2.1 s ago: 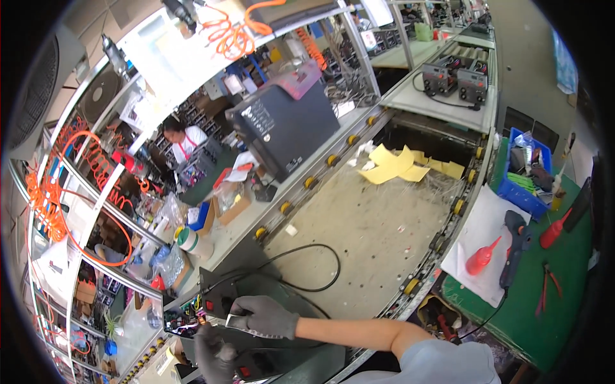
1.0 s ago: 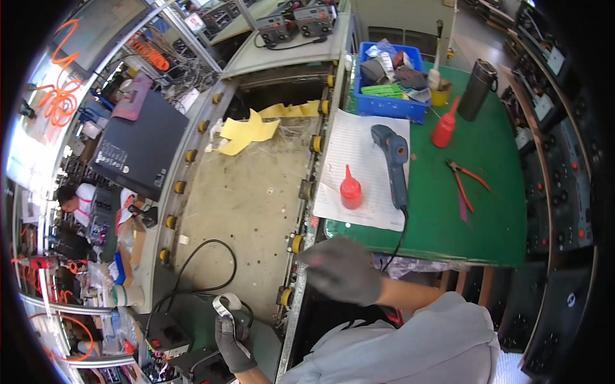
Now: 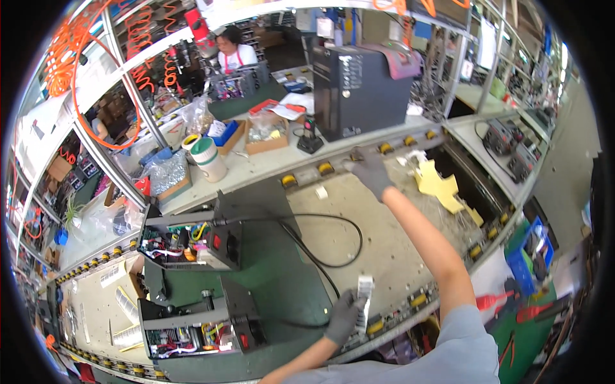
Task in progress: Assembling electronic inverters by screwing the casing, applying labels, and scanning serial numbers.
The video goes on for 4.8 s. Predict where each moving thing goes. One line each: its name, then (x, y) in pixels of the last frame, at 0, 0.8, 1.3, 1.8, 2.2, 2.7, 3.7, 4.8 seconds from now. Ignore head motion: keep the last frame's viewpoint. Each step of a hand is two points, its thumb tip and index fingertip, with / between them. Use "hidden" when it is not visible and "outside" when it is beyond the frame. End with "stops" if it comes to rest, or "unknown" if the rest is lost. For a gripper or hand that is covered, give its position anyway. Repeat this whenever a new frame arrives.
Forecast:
white barcode label strip: (363, 301) (377, 302) (371, 326) (349, 327) (355, 330) (356, 323) (357, 322) (358, 332)
black handheld barcode scanner: (308, 128) (356, 118) (409, 333) (368, 331) (377, 355) (379, 355) (380, 358) (385, 343)
left hand: (364, 300)/(365, 293) (376, 299)/(374, 298) (371, 323)/(377, 309) (349, 331)/(350, 329) (355, 328)/(355, 323) (355, 326)/(355, 320) (362, 323)/(362, 317) (362, 327)/(361, 327)
right hand: (345, 165)/(355, 151) (366, 102)/(356, 104) (421, 315)/(403, 308) (373, 323)/(365, 309) (387, 336)/(373, 340) (384, 335)/(372, 345) (385, 337)/(373, 346) (397, 326)/(382, 330)

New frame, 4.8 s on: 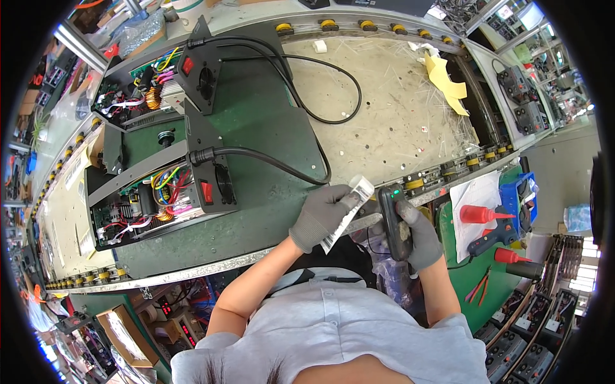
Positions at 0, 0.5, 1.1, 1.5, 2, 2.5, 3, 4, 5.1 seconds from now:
white barcode label strip: (351, 206) (355, 203) (354, 201) (354, 200) (358, 196) (358, 196) (357, 196) (356, 206) (352, 202)
black handheld barcode scanner: (395, 222) (389, 210) (387, 250) (383, 247) (386, 250) (385, 249) (384, 250) (389, 213) (382, 249)
right hand: (407, 203)/(384, 207) (397, 193)/(376, 185) (392, 228)/(371, 236) (388, 223)/(364, 234) (390, 224)/(370, 235) (389, 225)/(364, 232) (388, 226)/(365, 229) (398, 197)/(382, 194) (388, 223)/(361, 236)

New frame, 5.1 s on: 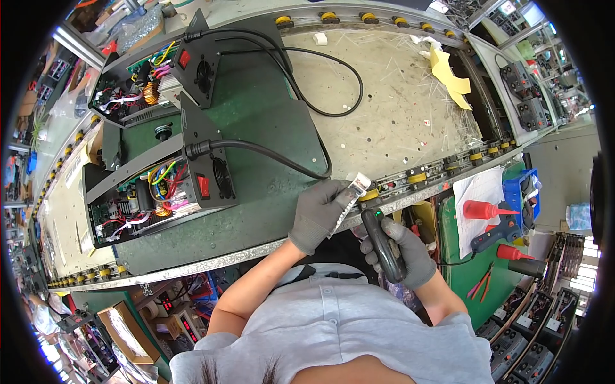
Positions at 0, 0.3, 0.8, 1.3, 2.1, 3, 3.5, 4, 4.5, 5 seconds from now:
black handheld barcode scanner: (383, 244) (383, 244) (389, 217) (381, 244) (383, 205) (378, 246) (386, 223) (397, 226) (378, 246) (377, 245)
left hand: (353, 194)/(351, 190) (351, 195)/(350, 190) (351, 198)/(351, 195) (347, 196)/(346, 189) (351, 206)/(350, 206) (346, 200)/(345, 195) stops
right hand: (390, 218)/(362, 231) (389, 219)/(362, 231) (398, 200)/(378, 202) (386, 222)/(367, 230) (395, 189)/(373, 181) (382, 222)/(363, 230) (394, 206)/(372, 202) (416, 206)/(391, 206) (382, 223)/(359, 230) (381, 223)/(362, 231)

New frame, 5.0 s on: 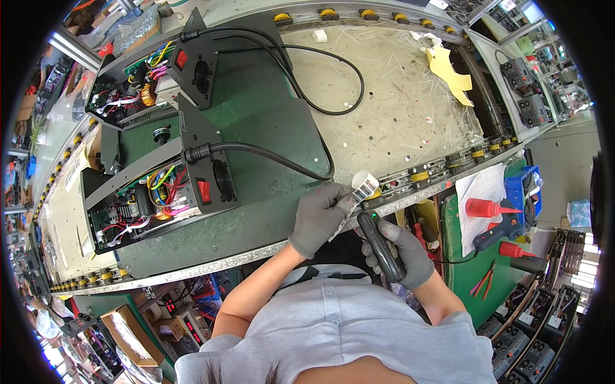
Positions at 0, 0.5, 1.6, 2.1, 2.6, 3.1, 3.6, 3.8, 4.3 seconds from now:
white barcode label strip: (359, 195) (359, 203) (363, 198) (360, 212) (360, 200) stops
black handheld barcode scanner: (381, 246) (392, 225) (381, 251) (390, 220) (384, 251) stops
left hand: (351, 200)/(350, 196) (353, 204)/(350, 200) (352, 205)/(351, 200) (359, 211)/(354, 213) (352, 207)/(349, 202) stops
right hand: (385, 223)/(365, 232) (396, 212)/(378, 208) (384, 228)/(365, 239) (398, 206)/(380, 200) (390, 229)/(371, 237) (387, 229)/(366, 237) (392, 228)/(371, 236) stops

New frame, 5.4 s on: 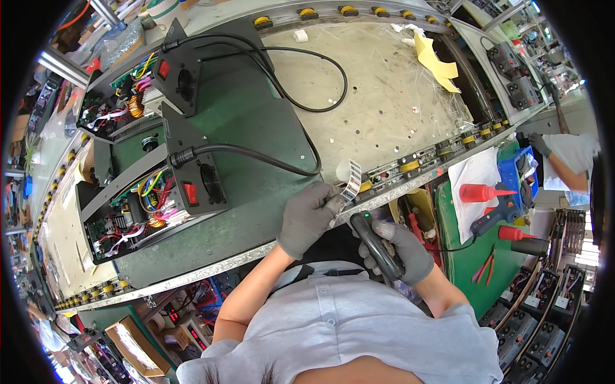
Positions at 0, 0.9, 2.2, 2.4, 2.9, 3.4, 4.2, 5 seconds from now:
black handheld barcode scanner: (376, 246) (389, 211) (384, 242) (383, 244) (383, 244) (385, 243) (375, 206) (390, 205)
right hand: (377, 222)/(360, 233) (400, 196)/(379, 197) (384, 217)/(362, 229) (381, 220)/(362, 231) (381, 221)/(364, 232) (383, 220)/(369, 234) (382, 192)/(364, 190) (403, 187)/(384, 185)

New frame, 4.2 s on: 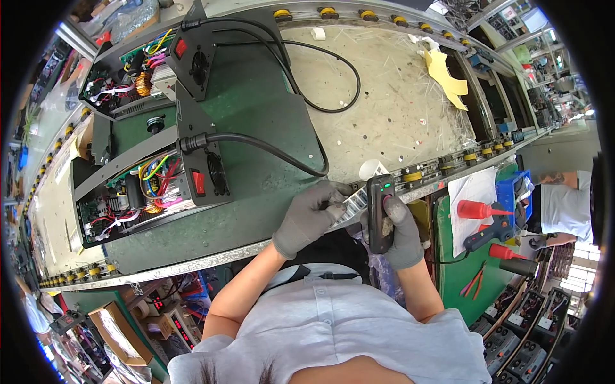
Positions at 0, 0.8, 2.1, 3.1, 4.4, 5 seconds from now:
white barcode label strip: (357, 199) (349, 185) (337, 194) (340, 198) (339, 194) (333, 187)
black handheld barcode scanner: (381, 213) (394, 213) (383, 224) (371, 229) (370, 245) (365, 250)
left hand: (344, 211)/(344, 208) (332, 204)/(331, 198) (328, 201)/(331, 199) (331, 203)/(331, 201) (345, 200)/(339, 195) (336, 200)/(328, 191)
right hand: (389, 200)/(371, 196) (410, 198)/(390, 193) (393, 209)/(371, 212) (377, 210)/(358, 219) (376, 222)/(354, 231) (371, 227)/(345, 236)

